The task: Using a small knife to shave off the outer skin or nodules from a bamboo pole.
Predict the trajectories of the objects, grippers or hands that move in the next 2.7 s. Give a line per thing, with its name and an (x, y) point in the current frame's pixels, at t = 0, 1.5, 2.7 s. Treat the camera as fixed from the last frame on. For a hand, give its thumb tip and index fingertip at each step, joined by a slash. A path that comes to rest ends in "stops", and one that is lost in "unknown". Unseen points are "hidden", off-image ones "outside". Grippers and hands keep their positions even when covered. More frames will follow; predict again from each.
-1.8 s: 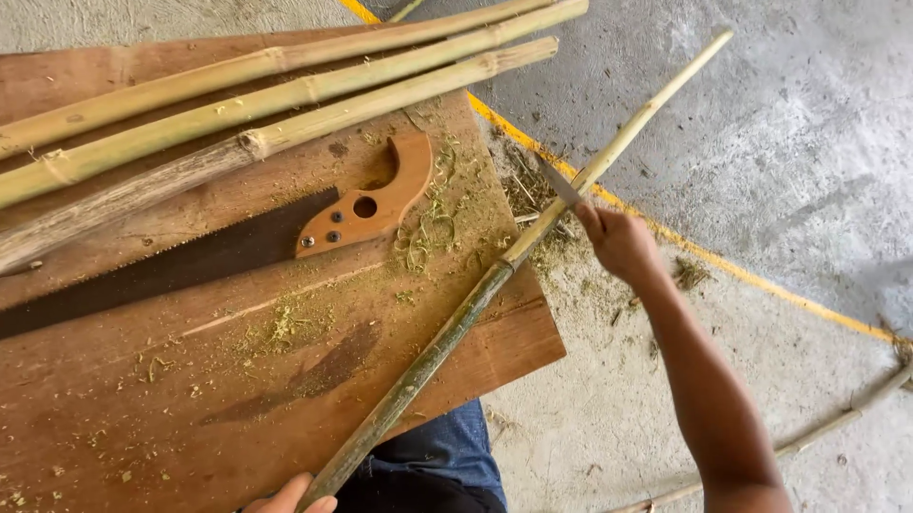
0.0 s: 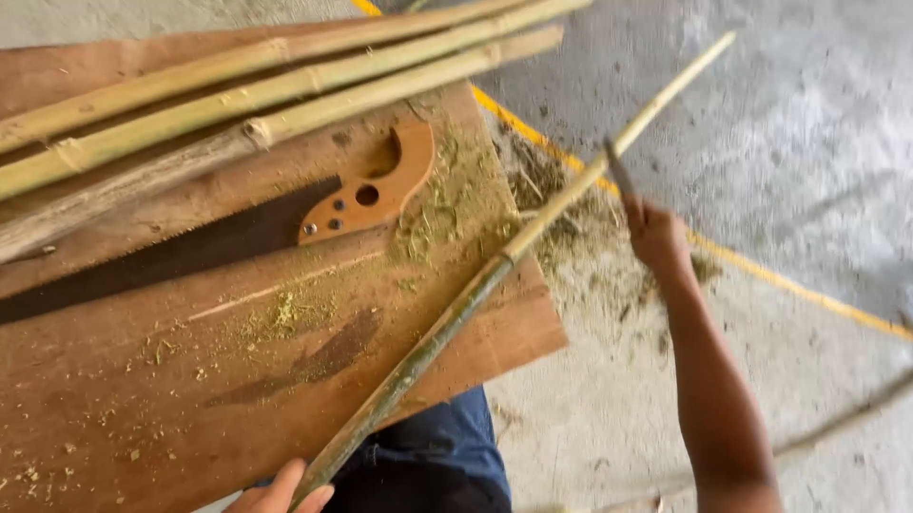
small knife: (625, 185) (557, 221) (599, 212)
right hand: (625, 199)/(622, 226) (570, 236)/(583, 257) (604, 240)/(604, 251)

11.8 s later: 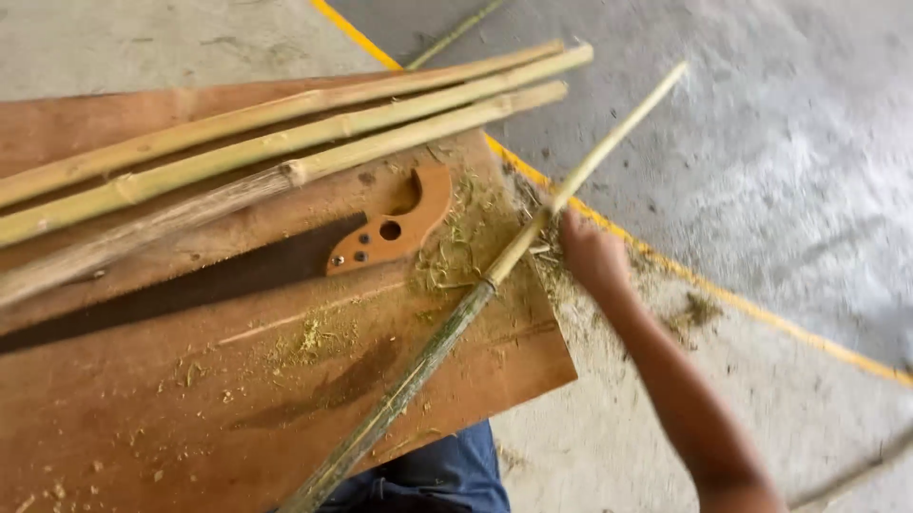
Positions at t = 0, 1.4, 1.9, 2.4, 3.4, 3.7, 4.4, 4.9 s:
small knife: (551, 209) (552, 192) (564, 233) (591, 201) (585, 190) (580, 230) (545, 213) (538, 225)
right hand: (578, 210)/(585, 197) (564, 228)/(569, 247) (579, 249)/(589, 246) (598, 235)/(602, 258) (587, 224)/(587, 250) (583, 251)/(592, 281) (564, 223)/(571, 240) (552, 236)/(565, 252)

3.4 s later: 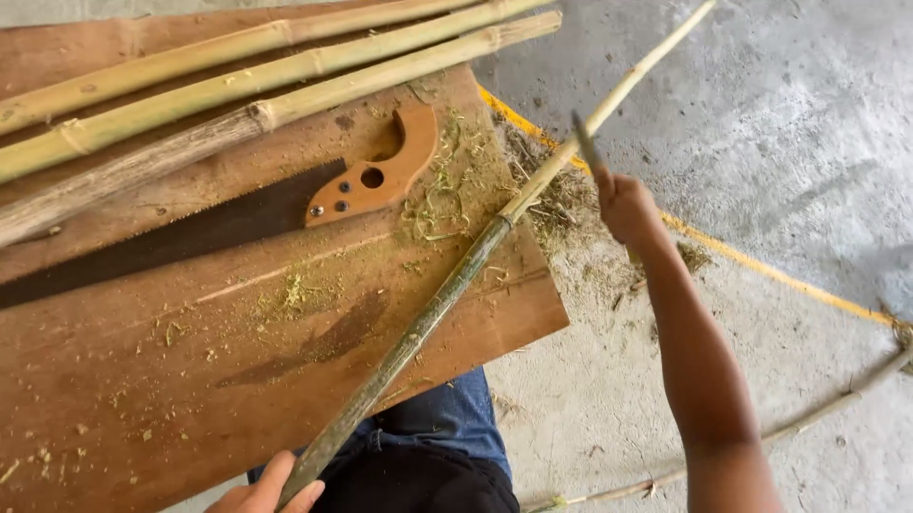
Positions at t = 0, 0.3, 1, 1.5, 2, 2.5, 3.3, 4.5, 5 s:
small knife: (592, 155) (585, 198) (550, 180) (543, 192) (572, 152) (608, 124) (588, 168) (638, 132) (564, 162)
left hand: (310, 485)/(287, 458) (320, 477)/(301, 446) (316, 480)/(296, 447) (308, 480)/(285, 463) (299, 473)/(281, 441) (277, 462)/(284, 452) (267, 472)/(252, 454) (262, 458)/(249, 455) (247, 447)/(218, 446)
right hand: (592, 192)/(591, 219) (588, 219)/(595, 250) (569, 190)/(576, 208) (556, 203)/(569, 220) (584, 166)/(590, 185) (612, 154)/(608, 177) (596, 187)/(595, 213) (636, 151)/(632, 159) (589, 163)/(583, 171)

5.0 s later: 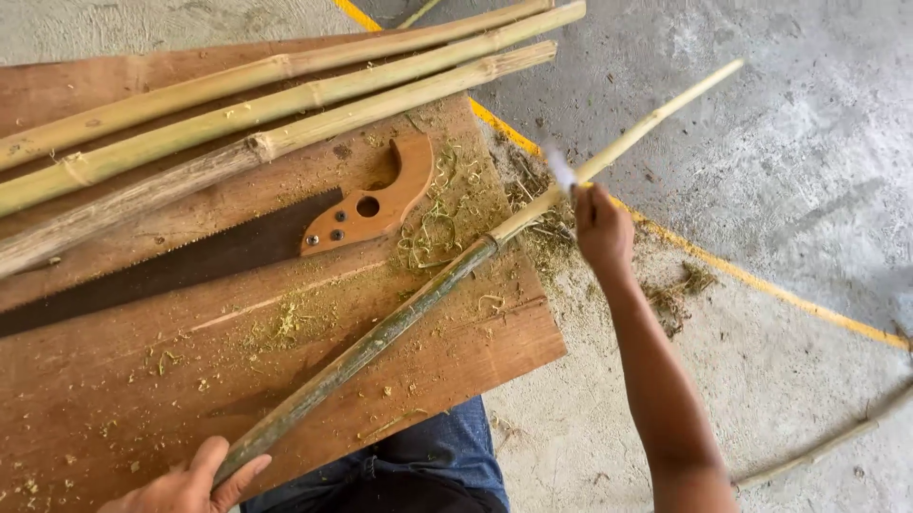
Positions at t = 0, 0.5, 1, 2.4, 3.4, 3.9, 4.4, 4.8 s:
partly shaved green bamboo pole: (491, 242) (491, 238) (493, 246) (496, 236) (495, 223) (497, 228) (499, 241) (499, 225)
small knife: (568, 180) (621, 168) (605, 166) (637, 149) (592, 154) (613, 167) (539, 220) (542, 205)
left hand: (247, 463)/(219, 462) (233, 469)/(217, 440) (251, 469)/(231, 451) (254, 457)/(229, 449) (262, 448)/(227, 444) (266, 449)/(234, 434) (259, 452)/(230, 440) (269, 446)/(235, 448)
right hand: (592, 182)/(587, 189) (609, 190)/(611, 202) (610, 183)/(595, 214) (645, 155)/(630, 181) (597, 191)/(591, 199) (615, 182)/(604, 209) (572, 226)/(573, 226) (561, 222)/(561, 236)

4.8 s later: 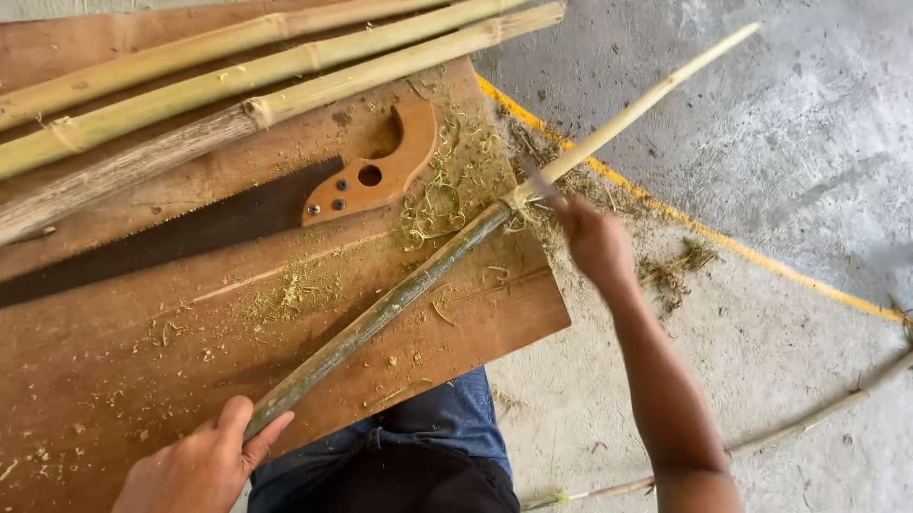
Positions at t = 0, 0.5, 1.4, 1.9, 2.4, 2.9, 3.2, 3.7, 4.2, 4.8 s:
partly shaved green bamboo pole: (504, 209) (507, 209) (513, 206) (515, 215) (509, 198) (513, 207) (512, 208) (515, 209) (516, 209) (552, 191)
small knife: (546, 190) (575, 168) (575, 150) (575, 169) (522, 179) (579, 151) (572, 159) (532, 197) (493, 227) (464, 313)
left hand: (275, 428)/(241, 430) (296, 432)/(266, 440) (310, 431)/(280, 435) (311, 433)/(277, 421) (317, 428)/(287, 435) (310, 426)/(288, 432) (314, 431)/(294, 458) (316, 434)/(297, 454) (328, 449)/(311, 464) (426, 439)/(404, 392)
right hand: (566, 207)/(565, 221) (586, 185)/(585, 214) (580, 178)/(571, 193) (575, 180)/(578, 204) (549, 204)/(553, 221) (581, 176)/(578, 191) (580, 179)/(583, 201) (561, 206)/(562, 227) (504, 257)/(524, 257) (501, 349)/(493, 308)

